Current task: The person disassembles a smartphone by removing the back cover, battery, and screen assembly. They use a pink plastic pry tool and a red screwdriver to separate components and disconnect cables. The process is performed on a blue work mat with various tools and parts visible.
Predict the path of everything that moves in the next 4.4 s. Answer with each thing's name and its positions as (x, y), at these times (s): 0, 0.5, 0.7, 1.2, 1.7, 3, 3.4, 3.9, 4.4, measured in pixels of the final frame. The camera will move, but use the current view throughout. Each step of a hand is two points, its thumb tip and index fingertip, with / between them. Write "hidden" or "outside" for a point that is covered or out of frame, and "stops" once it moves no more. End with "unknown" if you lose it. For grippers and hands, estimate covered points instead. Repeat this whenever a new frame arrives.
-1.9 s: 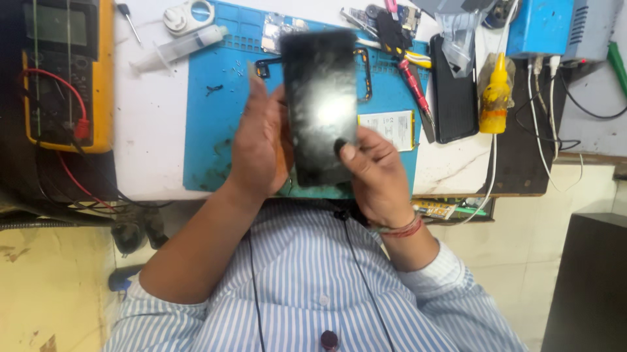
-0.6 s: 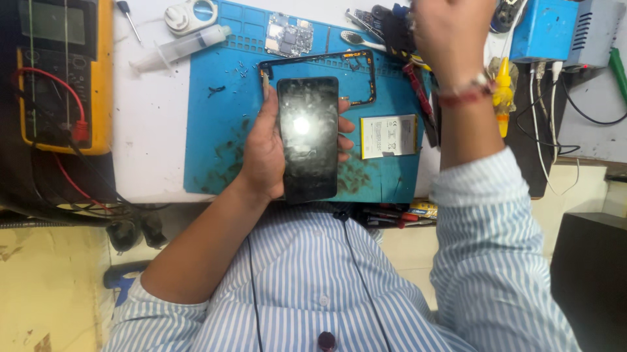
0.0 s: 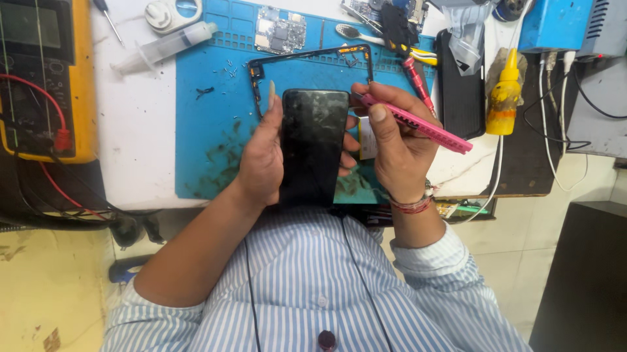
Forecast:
smartphone chassis with circuit board: (312, 149) (315, 147) (315, 148) (311, 153) (310, 155) (318, 143) (301, 128) (296, 114) (293, 121)
old screen panel with silver back: (312, 149) (315, 147) (315, 148) (311, 153) (310, 155) (326, 193) (332, 217) (352, 217) (353, 119)
pink plastic pry tool: (416, 121) (413, 124) (412, 124) (399, 136) (407, 117) (456, 207) (468, 258) (488, 273) (523, 204)
left hand: (269, 94)/(347, 116) (274, 97)/(348, 117) (274, 98)/(347, 115) (274, 103)/(342, 111) (270, 105)/(342, 109) (275, 133)/(349, 133) (246, 108)/(334, 90) (230, 59)/(320, 67) (315, 165)/(250, 63)
right hand: (378, 109)/(376, 90) (379, 113)/(375, 90) (377, 112)/(373, 94) (362, 109)/(357, 97) (377, 107)/(366, 97) (379, 203)/(382, 178) (389, 243)/(392, 227) (417, 237)/(422, 225) (402, 132)/(417, 126)

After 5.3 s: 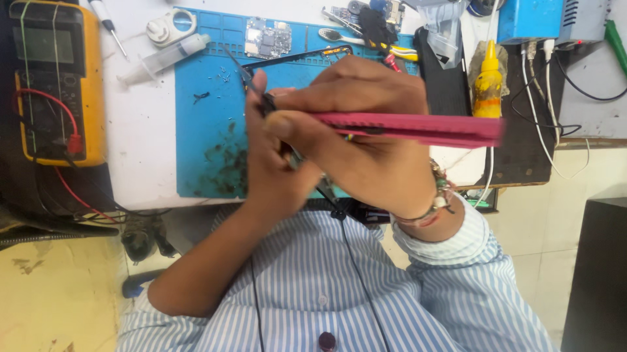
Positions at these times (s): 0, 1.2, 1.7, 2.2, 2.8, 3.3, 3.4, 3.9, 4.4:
smartphone chassis with circuit board: hidden (282, 151) (275, 144) (344, 110) (468, 93) (415, 105) (401, 113) (290, 144) (302, 150)
old screen panel with silver back: (279, 132) (235, 96) (230, 108) (242, 124) (261, 91) hidden hidden hidden hidden
pink plastic pry tool: (402, 127) (309, 230) (372, 217) (388, 165) (473, 156) (453, 126) (443, 126) (445, 159) (352, 140)
left hand: (326, 148)/(256, 76) (281, 159)/(283, 70) (275, 162)/(260, 60) (259, 123)/(225, 61) (235, 57)/(262, 43) outside (298, 25)/(316, 10) (235, 95)/(318, 92) (258, 104)/(330, 108)
right hand: (297, 119)/(302, 104) (305, 196)/(304, 175) (336, 196)/(333, 168) (331, 184)/(355, 155) (429, 155)/(436, 109) (448, 150)/(395, 116) (436, 155)/(384, 125) (421, 148)/(399, 140) (353, 134)/(355, 99)

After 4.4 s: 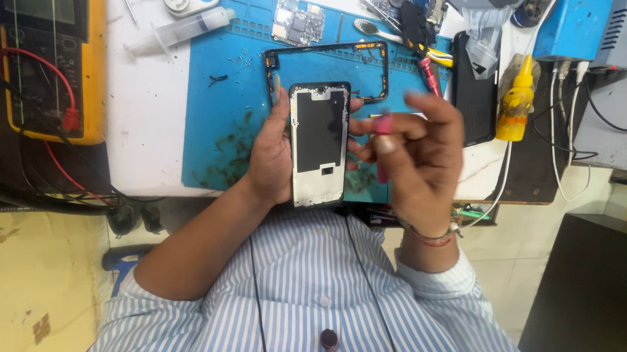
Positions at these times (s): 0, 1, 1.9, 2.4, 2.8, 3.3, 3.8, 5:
smartphone chassis with circuit board: (319, 144) (309, 139) (270, 115) (279, 119) (283, 123) (286, 131) (287, 145) (306, 141)
left hand: (277, 89)/(354, 102) (270, 88)/(328, 92) (205, 112)/(290, 66) (221, 139)/(296, 74) (225, 152)/(294, 78) (239, 185)/(298, 88) (248, 203)/(301, 96) (251, 129)/(309, 118)
right hand: (384, 135)/(393, 98) (314, 149)/(295, 131) (332, 162)/(328, 148) (329, 158)/(327, 144) (331, 159)/(327, 143) (331, 167)/(320, 143) (315, 206)/(298, 179) (332, 101)/(336, 85)

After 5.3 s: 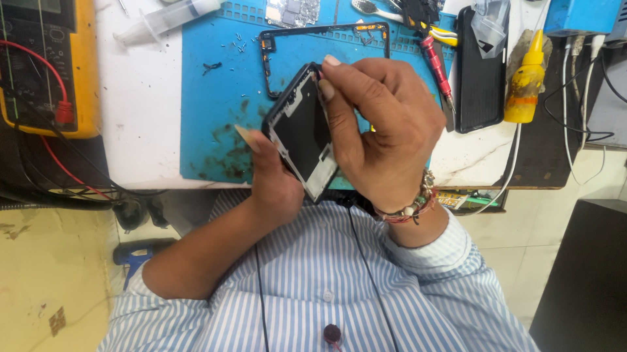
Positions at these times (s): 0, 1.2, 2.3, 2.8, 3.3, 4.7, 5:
smartphone chassis with circuit board: (302, 132) (290, 117) (297, 131) (263, 134) (262, 129) (314, 162) (317, 165)
pink plastic pry tool: hidden (473, 52) (467, 70) stops
left hand: (251, 134)/(305, 93) (224, 111)/(299, 63) (244, 106)/(312, 94) (182, 99)/(291, 77) (210, 96)/(284, 66) (338, 156)/(348, 121) (339, 162)/(354, 123)
right hand: (330, 83)/(331, 62) (358, 133)/(402, 57) (268, 156)/(267, 3) unknown

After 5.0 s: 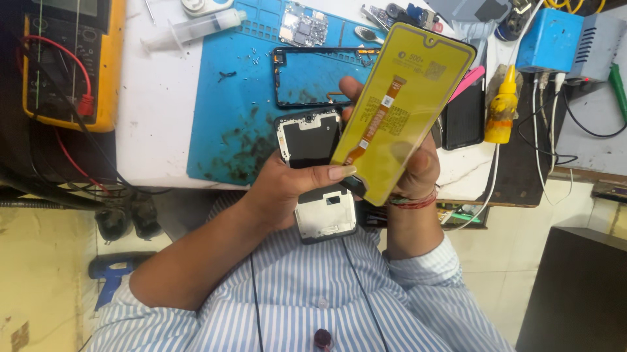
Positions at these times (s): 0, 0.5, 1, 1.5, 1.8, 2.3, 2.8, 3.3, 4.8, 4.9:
smartphone chassis with circuit board: (316, 173) (273, 126) (296, 134) (285, 146) (283, 140) (276, 133) (290, 136) (299, 138) (325, 133) (331, 136)
new screen with yellow backing film: (404, 112) (363, 137) (369, 132) (309, 121) (294, 123) (275, 128) (290, 134) (299, 136) hidden hidden
left hand: (338, 169)/(351, 136) (202, 123)/(279, 80) (264, 155)/(261, 60) (269, 131)/(304, 85) (235, 103)/(301, 81) (275, 101)/(285, 66) (291, 118)/(299, 75) (272, 114)/(287, 90) (314, 135)/(318, 102) (319, 140)/(322, 103)
right hand: (430, 154)/(387, 73) (352, 201)/(375, 131) (352, 195)/(383, 127) (301, 176)/(322, 135) (306, 169)/(309, 142) (313, 177)/(317, 153) (329, 181)/(315, 178) (331, 181)/(324, 172) (349, 136)/(365, 97) (347, 131)/(362, 94)

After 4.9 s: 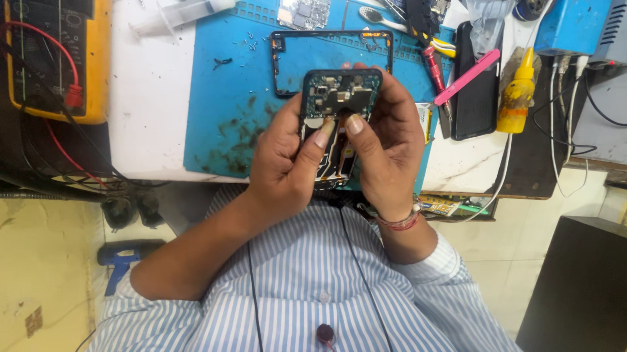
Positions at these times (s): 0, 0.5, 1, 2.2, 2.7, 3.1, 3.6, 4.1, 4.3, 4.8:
left hand: (323, 132)/(327, 90) (324, 137)/(335, 98) (321, 133)/(338, 93) (329, 145)/(337, 95) (329, 135)/(343, 108) (330, 136)/(337, 100) (333, 143)/(337, 99) (330, 157)/(330, 109) stops
right hand: (354, 122)/(371, 81) (351, 118)/(360, 85) (347, 121)/(365, 93) (335, 121)/(347, 116) (354, 122)/(393, 78) (348, 122)/(379, 77) (348, 123)/(384, 79) (347, 129)/(382, 87) (351, 126)/(375, 79) (352, 127)/(376, 81)

